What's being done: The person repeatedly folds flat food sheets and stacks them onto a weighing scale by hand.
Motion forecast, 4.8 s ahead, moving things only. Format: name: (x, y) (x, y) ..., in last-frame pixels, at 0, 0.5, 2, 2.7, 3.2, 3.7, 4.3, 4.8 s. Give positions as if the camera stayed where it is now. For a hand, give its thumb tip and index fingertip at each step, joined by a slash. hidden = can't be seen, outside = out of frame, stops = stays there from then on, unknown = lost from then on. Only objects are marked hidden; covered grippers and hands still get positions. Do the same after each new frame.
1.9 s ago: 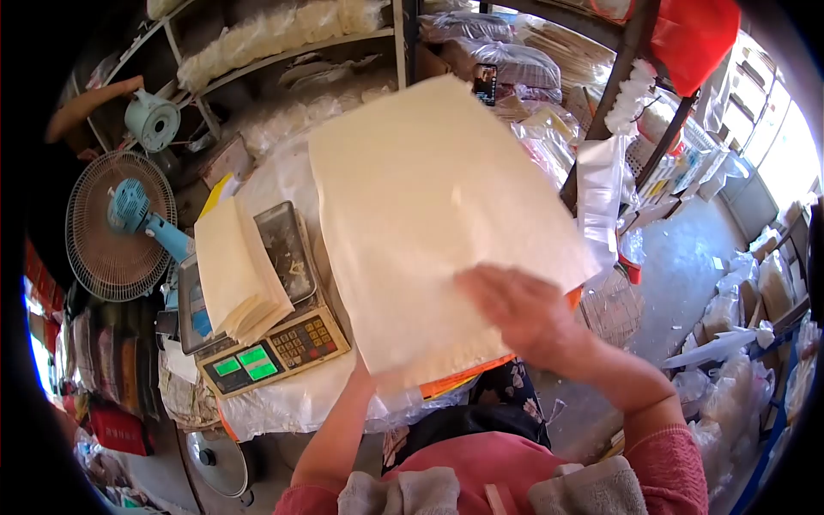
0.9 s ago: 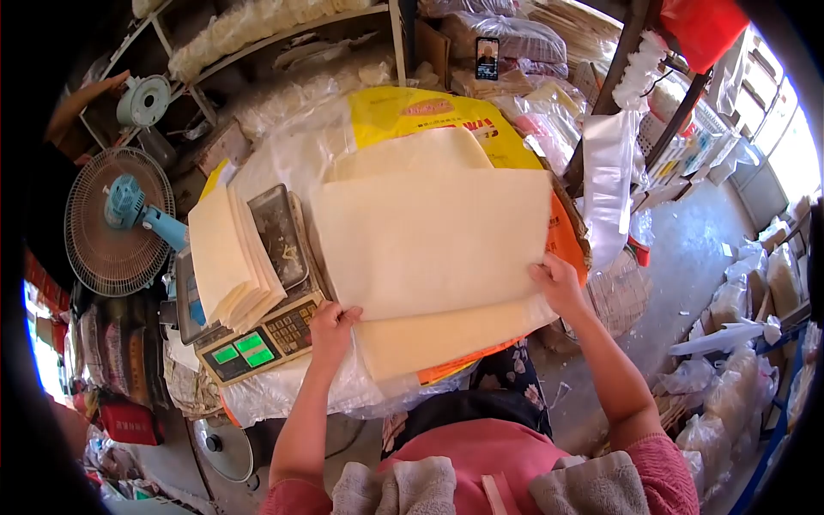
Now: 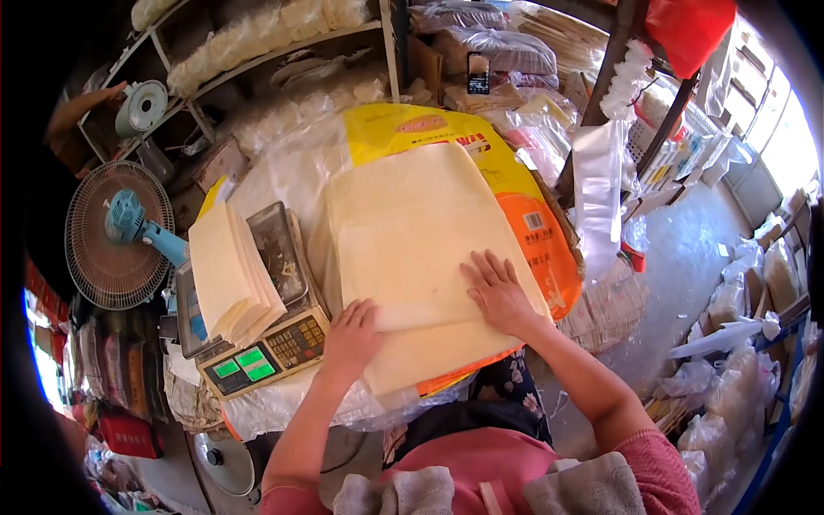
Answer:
cream tofu skin sheet: (427, 270) (406, 290) (432, 268) (209, 247) (220, 267) stops
cream tofu skin sheet: hidden hidden hidden (423, 259) (423, 259) (423, 259) (430, 261) (445, 212)
left hand: (377, 333)/(374, 310) (351, 317)/(309, 290) (415, 275)/(389, 247) (210, 288)/(187, 255) (227, 249)/(201, 232) (238, 258)/(216, 244) (394, 347)/(393, 327) (418, 338)/(387, 301)
right hand: (470, 295)/(466, 266) (460, 323)/(433, 308) (469, 261)/(470, 227) (438, 335)/(430, 306) (438, 334)/(428, 307) (402, 377)/(397, 368) (423, 342)/(413, 311) (497, 283)/(465, 253)

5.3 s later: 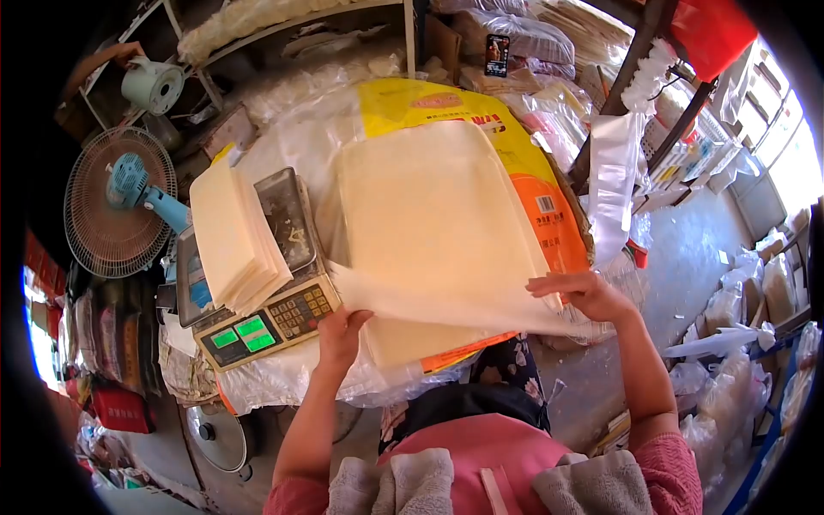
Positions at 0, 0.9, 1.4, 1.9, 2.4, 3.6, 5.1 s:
cream tofu skin sheet: (451, 281) (432, 229) (442, 222) (435, 253) (441, 267) (367, 249) (248, 245)
left hand: (365, 313)/(366, 309) (412, 288)/(391, 247) (368, 269)/(336, 240) (395, 289)/(374, 260) (397, 299)/(387, 268) (355, 293)/(308, 246) (251, 201)/(236, 188)
right hand: (558, 301)/(535, 289) (481, 249)/(482, 221) (451, 270)/(419, 239) (499, 278)/(501, 268) (498, 305)/(488, 258) (402, 269)/(398, 237) (270, 481)/(234, 454)

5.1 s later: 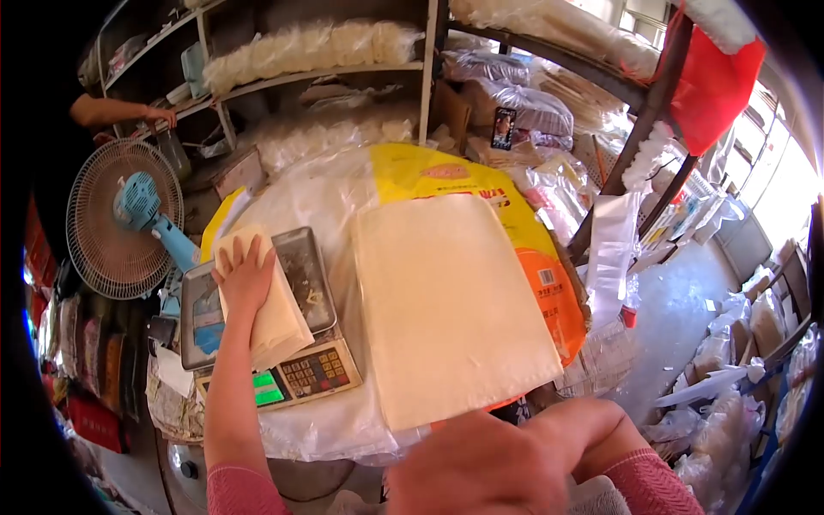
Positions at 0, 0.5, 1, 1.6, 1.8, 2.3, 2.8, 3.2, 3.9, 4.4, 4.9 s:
cream tofu skin sheet: (264, 299) (263, 297) (246, 284) stops
cream tofu skin sheet: (451, 306) (451, 306) (451, 306) (445, 328) (455, 308) (525, 269) (488, 347) (463, 303) (456, 310) (441, 327) (455, 319)
left hand: (271, 255)/(255, 238) (271, 256)/(253, 242) (326, 330)/(304, 297) (382, 395)/(385, 379) (434, 380)/(428, 356) (441, 376)/(415, 343) (393, 392)/(397, 378) (385, 347)/(367, 331) (405, 365)/(400, 340) (375, 345)/(333, 316) (422, 353)/(400, 323)
right hand: outside outside (447, 404)/(440, 403) (447, 359)/(447, 349) (458, 373)/(445, 352) (535, 321)/(519, 293) (565, 355)/(546, 350) (528, 318)/(533, 316) (490, 335)/(491, 309) (499, 359)/(483, 341) (506, 344)/(511, 329)

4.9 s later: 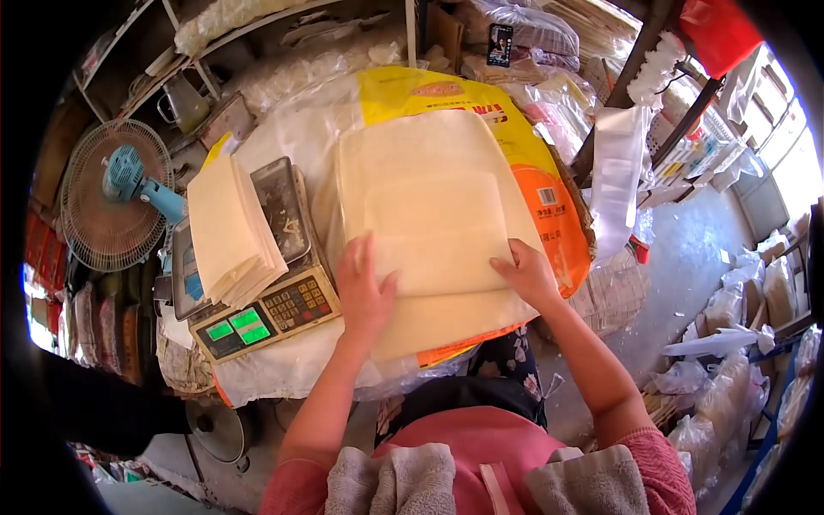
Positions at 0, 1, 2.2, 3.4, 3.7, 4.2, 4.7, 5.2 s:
cream tofu skin sheet: (434, 238) (443, 240) (231, 225) stops
left hand: (401, 278)/(376, 245) (420, 245)/(401, 216) (201, 193)/(176, 174) (242, 206)/(225, 189) (239, 208)/(224, 191) (236, 212)/(223, 192) unknown
right hand: (495, 268)/(502, 252) (479, 232)/(480, 199) (441, 305)/(434, 275) (441, 308)/(436, 277) (442, 308)/(436, 275) (440, 306)/(434, 274) (423, 298)/(417, 268) (426, 300)/(419, 272)

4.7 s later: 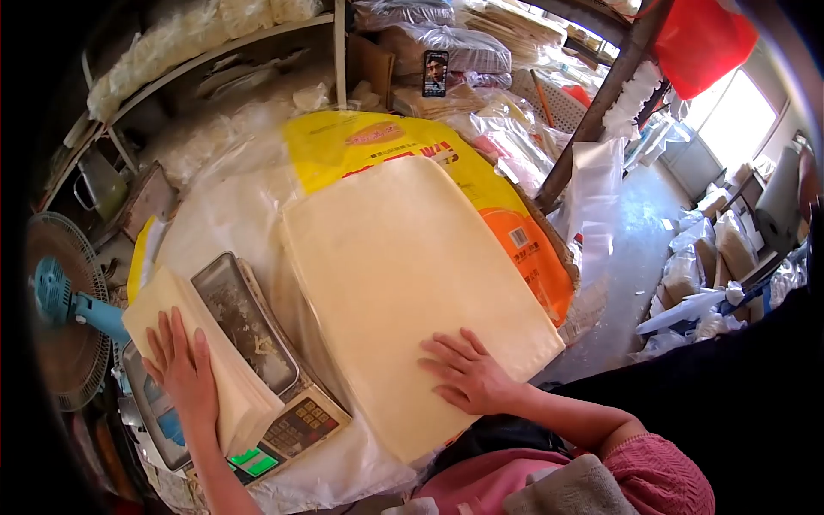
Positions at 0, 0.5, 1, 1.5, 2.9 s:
cream tofu skin sheet: (409, 299) (409, 299) (409, 299) (411, 281) (427, 314)
right hand: (440, 389)/(425, 362) (442, 390)/(427, 365) (435, 438)/(426, 435) (466, 359)/(464, 352) (578, 344)/(559, 341)

